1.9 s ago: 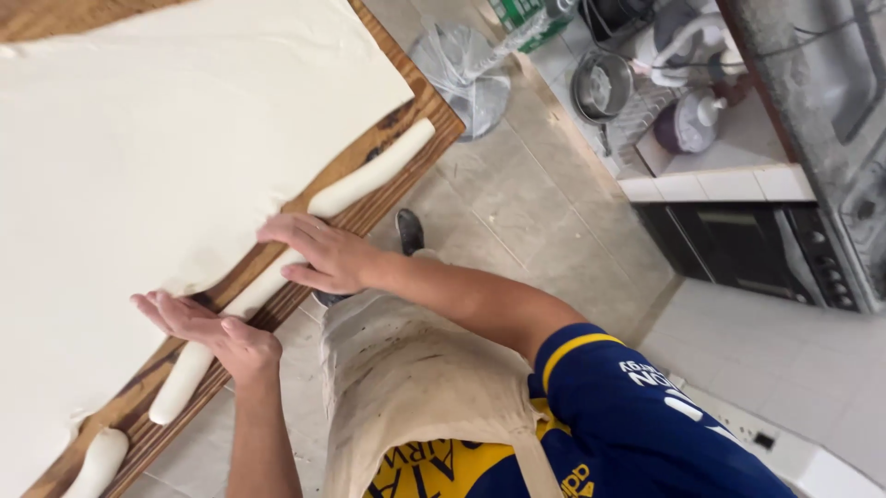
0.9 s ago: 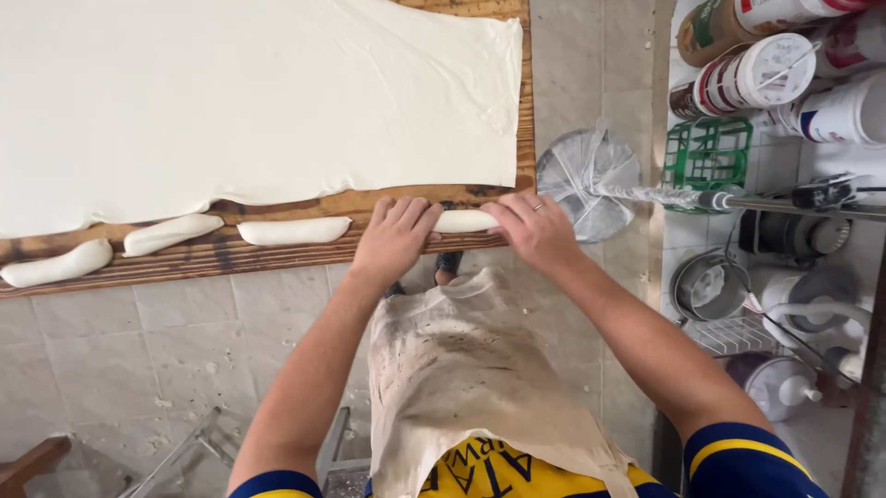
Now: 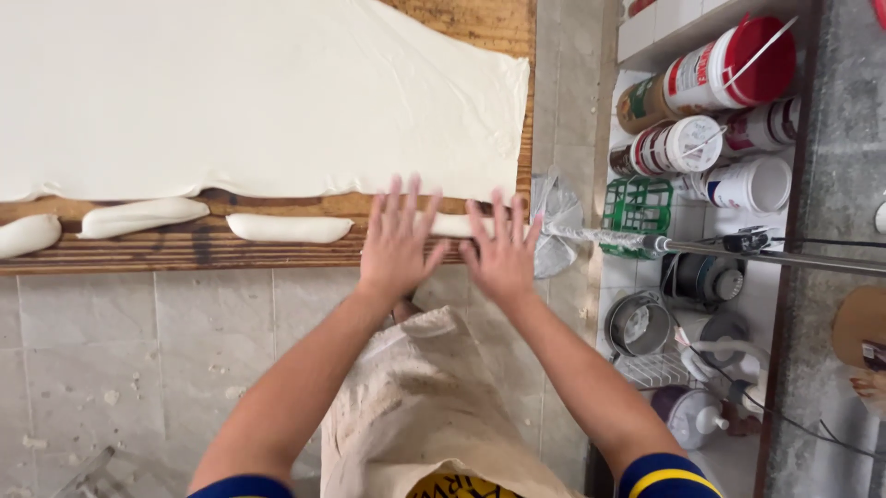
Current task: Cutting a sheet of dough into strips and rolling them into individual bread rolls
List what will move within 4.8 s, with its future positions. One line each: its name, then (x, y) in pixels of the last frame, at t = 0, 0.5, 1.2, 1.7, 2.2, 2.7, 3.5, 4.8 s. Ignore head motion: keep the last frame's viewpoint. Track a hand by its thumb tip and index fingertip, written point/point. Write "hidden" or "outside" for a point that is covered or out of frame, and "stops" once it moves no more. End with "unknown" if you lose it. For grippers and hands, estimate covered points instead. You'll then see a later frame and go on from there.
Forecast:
left hand: (451, 245)/(440, 191) (433, 225)/(409, 172) (417, 253)/(408, 225) (442, 242)/(438, 221) (431, 241)/(430, 213) (422, 240)/(427, 212) (422, 246)/(429, 220) (431, 240)/(434, 211)
right hand: (459, 243)/(468, 203) (483, 234)/(500, 194) (487, 190)/(460, 176) (467, 209)/(467, 178) (453, 210)/(455, 175) (461, 198)/(468, 163) (483, 186)/(466, 164) (453, 215)/(465, 173)

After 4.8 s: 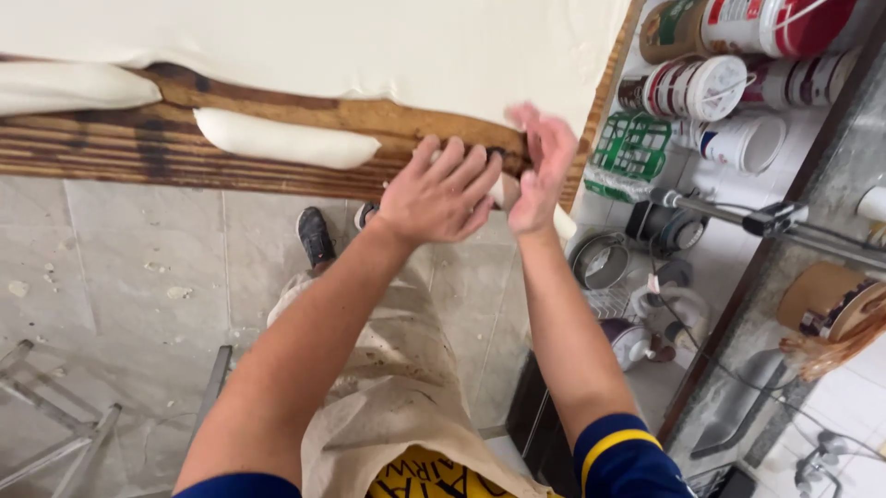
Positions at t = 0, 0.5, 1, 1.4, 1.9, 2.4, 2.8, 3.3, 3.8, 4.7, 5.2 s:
long dough roll: (491, 185) (507, 189) (510, 170) (483, 179) (473, 170) (473, 190) (471, 172) (474, 178) (475, 174) (472, 171) (466, 176)
left hand: (488, 200)/(493, 158) (503, 195)/(499, 164) (499, 193)/(500, 159) (447, 187)/(441, 177) (459, 192)/(454, 163) (449, 177)/(462, 163) (468, 202)/(457, 155) (465, 193)/(451, 161) (461, 190)/(447, 157) (458, 190)/(447, 155) (457, 188)/(456, 170)
right hand: (528, 174)/(544, 112) (563, 183)/(547, 145) (547, 159)/(545, 109) (501, 199)/(509, 163) (490, 183)/(507, 150) (505, 181)/(482, 135) (483, 147)/(487, 92) (503, 177)/(487, 114) (521, 185)/(488, 139) (481, 167)/(467, 118) (546, 198)/(549, 172)

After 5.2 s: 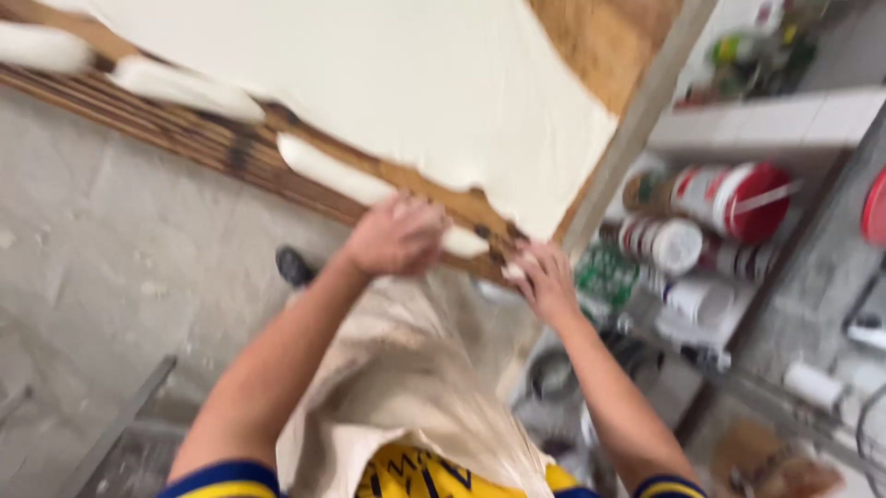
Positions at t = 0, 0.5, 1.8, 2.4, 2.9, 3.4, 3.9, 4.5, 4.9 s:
long dough roll: (450, 239) (426, 232) stops
small dough end piece: (515, 271) (255, 261) hidden hidden hidden hidden hidden hidden hidden
left hand: (440, 241)/(442, 229) (224, 239)/(255, 254) outside outside outside outside outside unknown
right hand: (508, 276)/(515, 257) (306, 281)/(291, 247) unknown

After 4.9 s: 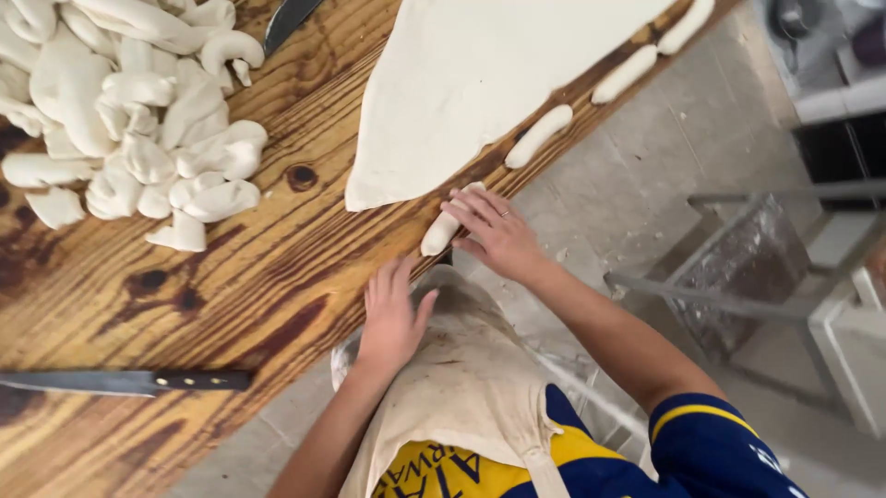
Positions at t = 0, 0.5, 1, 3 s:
short dough roll: (451, 220) (393, 266) (401, 255) hidden
short dough roll: (539, 136) (539, 136) (538, 141) (624, 11)
left hand: (435, 295)/(415, 259) (445, 272)/(406, 247) (427, 247)/(426, 228) (475, 173)/(464, 158)
right hand: (446, 245)/(440, 207) (426, 254)/(405, 239) (530, 159)/(517, 146) outside/(600, 17)

